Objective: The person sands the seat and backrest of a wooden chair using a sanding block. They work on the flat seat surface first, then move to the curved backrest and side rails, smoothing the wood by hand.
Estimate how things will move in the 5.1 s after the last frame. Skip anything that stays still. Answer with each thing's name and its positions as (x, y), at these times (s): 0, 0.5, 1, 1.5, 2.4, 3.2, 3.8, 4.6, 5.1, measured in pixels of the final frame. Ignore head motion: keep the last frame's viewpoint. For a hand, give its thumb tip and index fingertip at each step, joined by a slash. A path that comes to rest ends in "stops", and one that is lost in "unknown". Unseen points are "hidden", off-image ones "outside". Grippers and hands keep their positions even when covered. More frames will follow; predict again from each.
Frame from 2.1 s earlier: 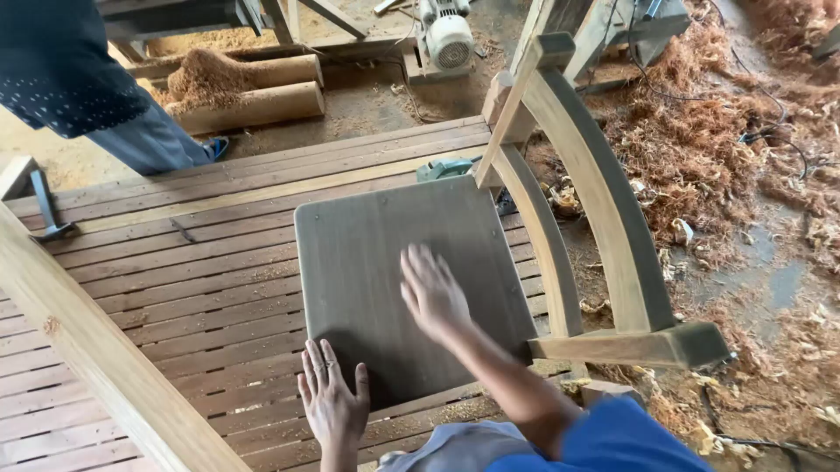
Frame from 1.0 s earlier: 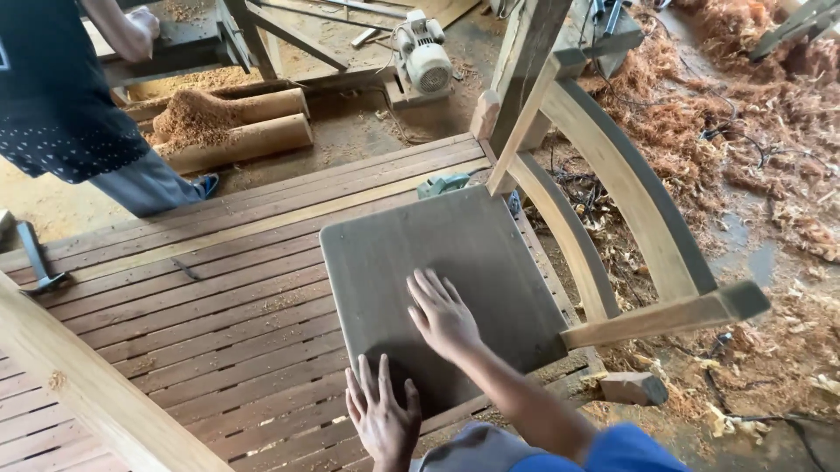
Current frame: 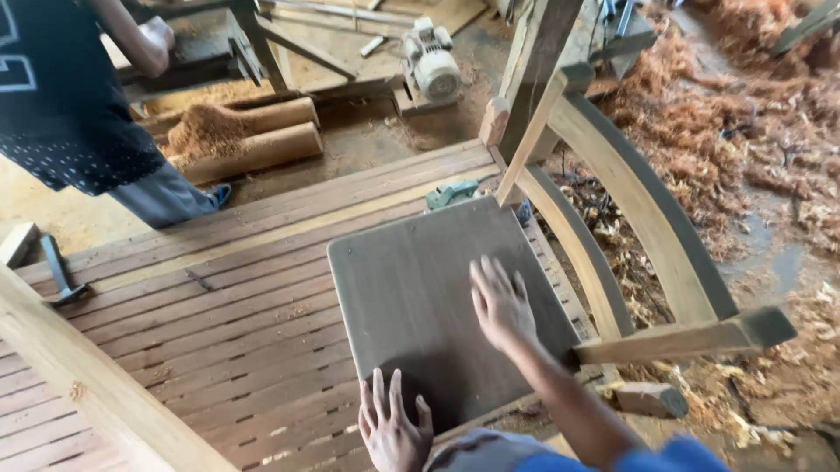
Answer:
small brown sanding block: (459, 254) (441, 257) (415, 225) (396, 231) (396, 283) (412, 314) (402, 321) (383, 309) (385, 274)
left hand: (417, 399)/(396, 372) (418, 398)/(394, 372) (418, 400)/(393, 374) (417, 399)/(392, 375) (411, 296)/(399, 286) (451, 335)/(410, 298) (450, 335)/(402, 311) (425, 321)/(383, 297) (435, 285)/(383, 261)
right hand: (474, 290)/(473, 263) (421, 283)/(428, 249) (398, 244)/(403, 213) (375, 253)/(382, 220) (492, 332)/(482, 319) (496, 344)/(481, 341) (503, 363)/(487, 366) stops

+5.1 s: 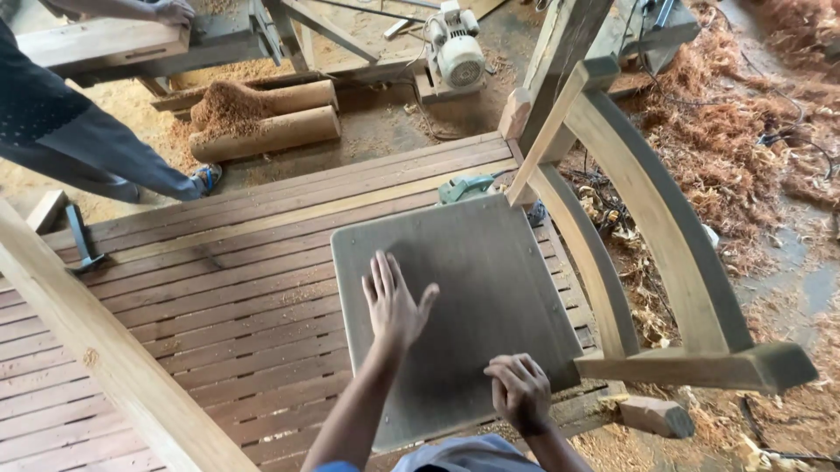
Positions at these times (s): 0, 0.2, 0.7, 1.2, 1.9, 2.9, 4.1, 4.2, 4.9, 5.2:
small brown sanding block: (386, 270) (382, 265) (374, 253) (366, 241) (388, 281) (368, 240) hidden hidden hidden (345, 240)
left hand: (436, 285)/(385, 256) (418, 252)/(371, 224) (374, 215)/(372, 219) (375, 241)/(382, 232) (403, 290)/(385, 266) (398, 248)/(359, 224) (390, 435)/(354, 405) (389, 439)/(350, 409) (339, 411)/(309, 412) (344, 408)/(314, 406)
right hand: (498, 368)/(487, 374) (496, 366)/(486, 371) (498, 368)/(486, 373) (498, 371)/(489, 376) (496, 370)/(487, 377) (497, 371)/(490, 380) (359, 259)/(362, 225) (346, 330)/(336, 295) (360, 338)/(356, 304) (331, 253)/(329, 227)

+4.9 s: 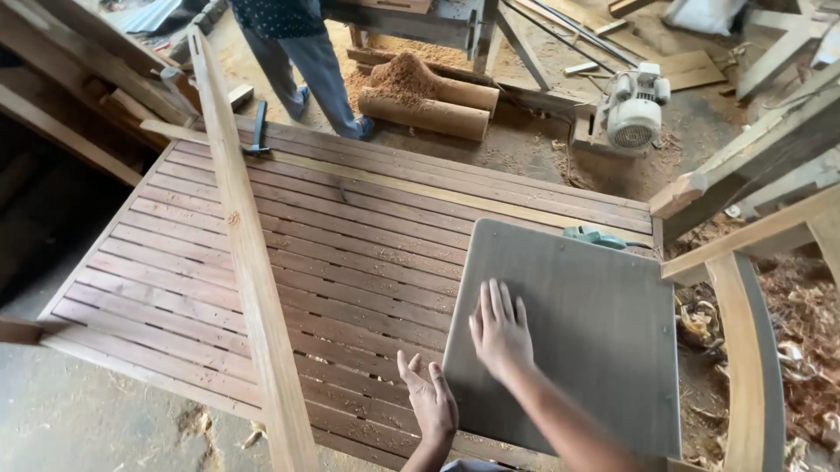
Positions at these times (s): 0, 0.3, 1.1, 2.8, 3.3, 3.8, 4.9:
small brown sanding block: hidden (494, 226) (487, 268) (456, 377) (470, 272) (494, 241) hidden
left hand: (430, 365)/(398, 352) (435, 365)/(404, 349) (432, 366)/(412, 351) (419, 391)/(408, 360) (418, 391)/(408, 361) (416, 388)/(406, 360) (421, 386)/(416, 356)
right hand: (472, 315)/(483, 284) (479, 231)/(486, 208) (466, 277)/(473, 261) (450, 387)/(441, 365) (456, 277)/(455, 263) (493, 244)/(488, 233) (464, 306)/(458, 275)

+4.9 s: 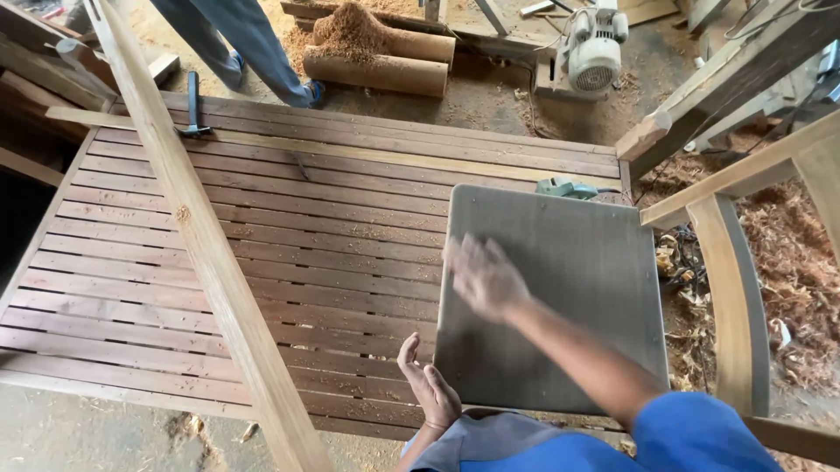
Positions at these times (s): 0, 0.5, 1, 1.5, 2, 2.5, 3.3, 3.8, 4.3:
small brown sanding block: hidden hidden hidden (476, 211) (479, 208) (465, 214) (477, 201) (469, 225) (452, 342)
right hand: (456, 282)/(446, 251) (441, 347)/(431, 305) (442, 344)/(432, 306) (456, 232)/(464, 203) (461, 219)/(474, 190) (445, 233)/(458, 196) (465, 211)/(466, 187) (450, 249)/(452, 217) (451, 369)/(431, 339)

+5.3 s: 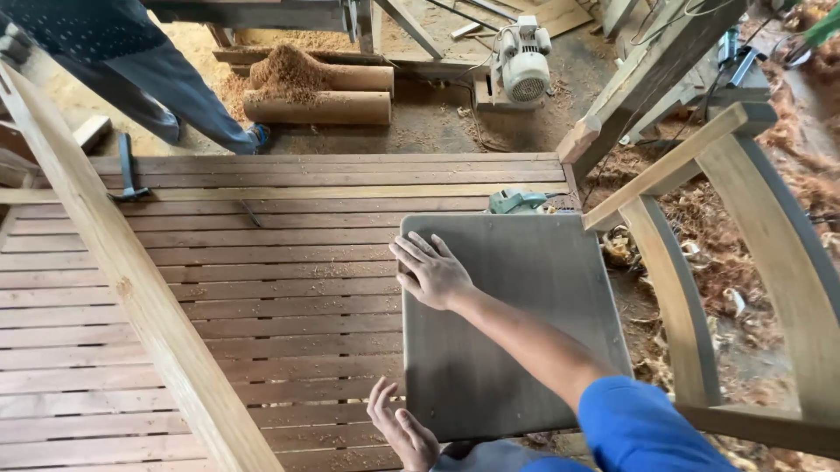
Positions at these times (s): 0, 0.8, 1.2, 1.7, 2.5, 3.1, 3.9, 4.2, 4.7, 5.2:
small brown sanding block: (411, 257) (415, 273) (405, 295) (422, 252) (415, 258) (420, 237) (418, 218) (411, 240) (415, 380) (422, 331)
left hand: (397, 412)/(397, 385) (402, 405)/(411, 387) (397, 414)/(387, 386) (399, 420)/(377, 393) (407, 402)/(410, 384) (408, 403)/(415, 388) (407, 403)/(417, 390) (408, 406)/(419, 394) (410, 411)/(399, 382) (447, 350)/(433, 316)
right hand: (398, 272)/(391, 241) (397, 285)/(396, 253) (397, 318)/(388, 284) (411, 265)/(409, 235) (406, 275)/(401, 247) (410, 251)/(406, 225) (405, 220)/(404, 204) (410, 251)/(398, 230) (413, 408)/(400, 374) (638, 362)/(637, 342)

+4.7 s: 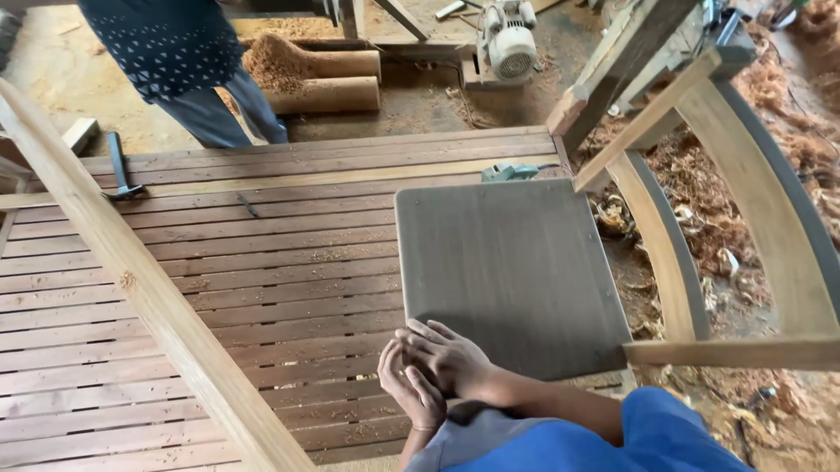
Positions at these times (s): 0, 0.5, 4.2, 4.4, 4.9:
small brown sanding block: (413, 346) (418, 301) (445, 263) (411, 189) (443, 189)
left hand: (409, 372)/(398, 347) (443, 317)/(428, 287) (469, 271)/(455, 236) (438, 195)/(419, 172) (471, 188)/(451, 167)
right hand: (414, 372)/(399, 341) (620, 304)/(618, 284) outside outside outside

